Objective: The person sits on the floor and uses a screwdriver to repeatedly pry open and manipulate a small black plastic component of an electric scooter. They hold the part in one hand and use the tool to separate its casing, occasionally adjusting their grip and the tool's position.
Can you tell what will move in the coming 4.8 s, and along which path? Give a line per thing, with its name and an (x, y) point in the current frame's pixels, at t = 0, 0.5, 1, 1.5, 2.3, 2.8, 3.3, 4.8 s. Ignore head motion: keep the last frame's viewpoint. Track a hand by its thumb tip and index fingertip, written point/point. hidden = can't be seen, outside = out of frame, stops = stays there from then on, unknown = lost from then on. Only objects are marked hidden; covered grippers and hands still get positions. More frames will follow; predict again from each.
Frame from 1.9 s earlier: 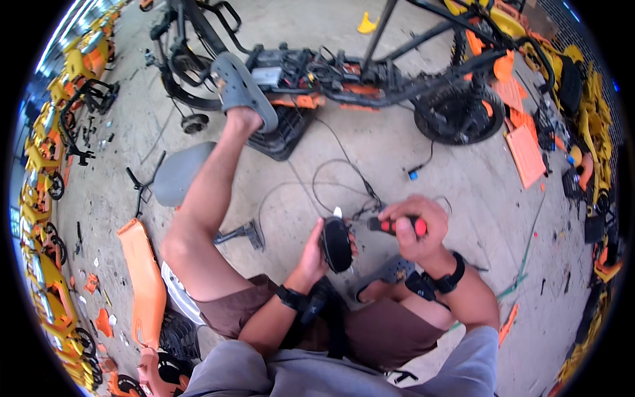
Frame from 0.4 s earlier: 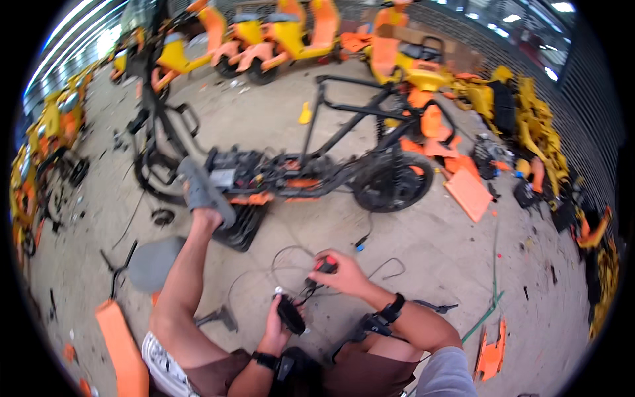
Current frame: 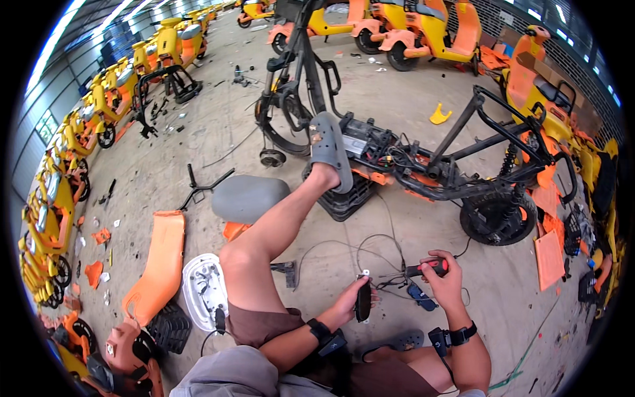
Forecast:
black oval plastic scooter component: (363, 300) (365, 297) (362, 291) (359, 291) (350, 289) (351, 292) (353, 293) (356, 297)
red and black screwdriver: (420, 269) (413, 271) (419, 270) (413, 273) (405, 271) (408, 268) (404, 268) (403, 274)
left hand: (364, 276)/(372, 281) (365, 276)/(374, 282) (350, 266)/(371, 272) (345, 264)/(367, 271) (340, 261)/(358, 270) (343, 264)/(358, 274) (344, 264)/(358, 280) (346, 266)/(362, 283)
right hand: (423, 266)/(429, 254) (419, 268)/(422, 257) (429, 265)/(431, 255) (418, 272)/(424, 258) (407, 267)/(414, 265) (407, 266)/(417, 258) (408, 265)/(416, 250) (404, 275)/(411, 248)

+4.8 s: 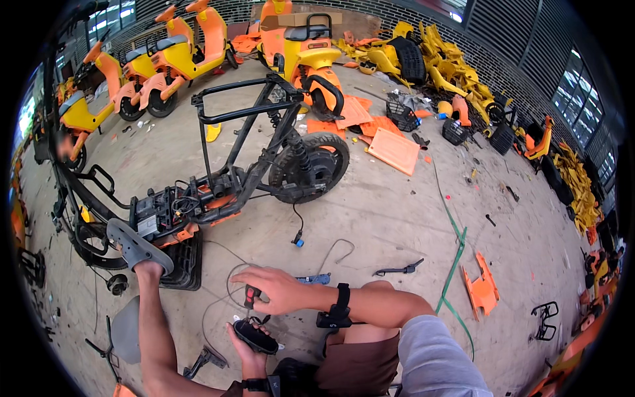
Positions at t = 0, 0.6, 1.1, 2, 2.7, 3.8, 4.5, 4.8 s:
red and black screwdriver: (250, 300) (256, 294) (253, 294) (252, 296) (253, 294) (260, 289) stops
left hand: (224, 323)/(248, 323) (247, 324)/(254, 318) (251, 328)/(256, 319) (252, 325)/(256, 324) (258, 327)/(258, 321) stops
right hand: (252, 299)/(234, 277) (254, 292)/(238, 273) (255, 296)/(238, 279) (254, 298)/(241, 281) (257, 295)/(242, 275) (262, 282)/(249, 260) stops

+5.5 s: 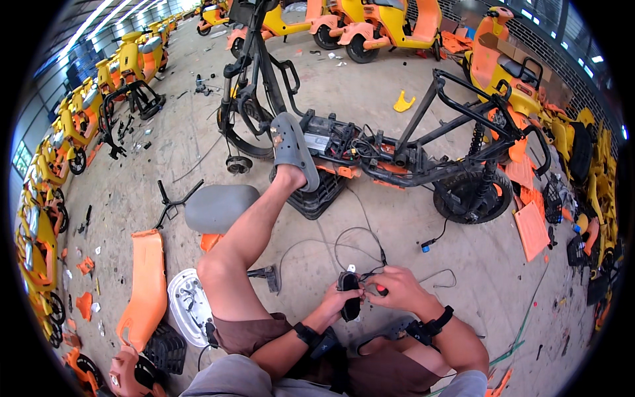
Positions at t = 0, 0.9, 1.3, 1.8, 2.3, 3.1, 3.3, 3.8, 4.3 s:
black oval plastic scooter component: (349, 296) (344, 296) (341, 294) (331, 292) (330, 291) (333, 292) (337, 289) (344, 290) (359, 293)
red and black screwdriver: (376, 289) (364, 290) (367, 286) (370, 282) (384, 294) (399, 306) (407, 297) (441, 249) (459, 322)
left hand: (361, 291)/(359, 278) (356, 294)/(356, 281) (350, 291)/(351, 279) (339, 281)/(340, 273) (336, 278)/(335, 272) (339, 285)/(340, 284) (341, 278)/(345, 280) (343, 273)/(353, 280) (365, 292)/(367, 289)
right hand: (370, 293)/(371, 286) (361, 298)/(362, 290) (359, 295)/(360, 289) (373, 286)/(374, 282) (389, 280)/(390, 279) (374, 301)/(374, 300) (382, 286)/(382, 287) (427, 244)/(428, 238) (494, 288)/(484, 282)

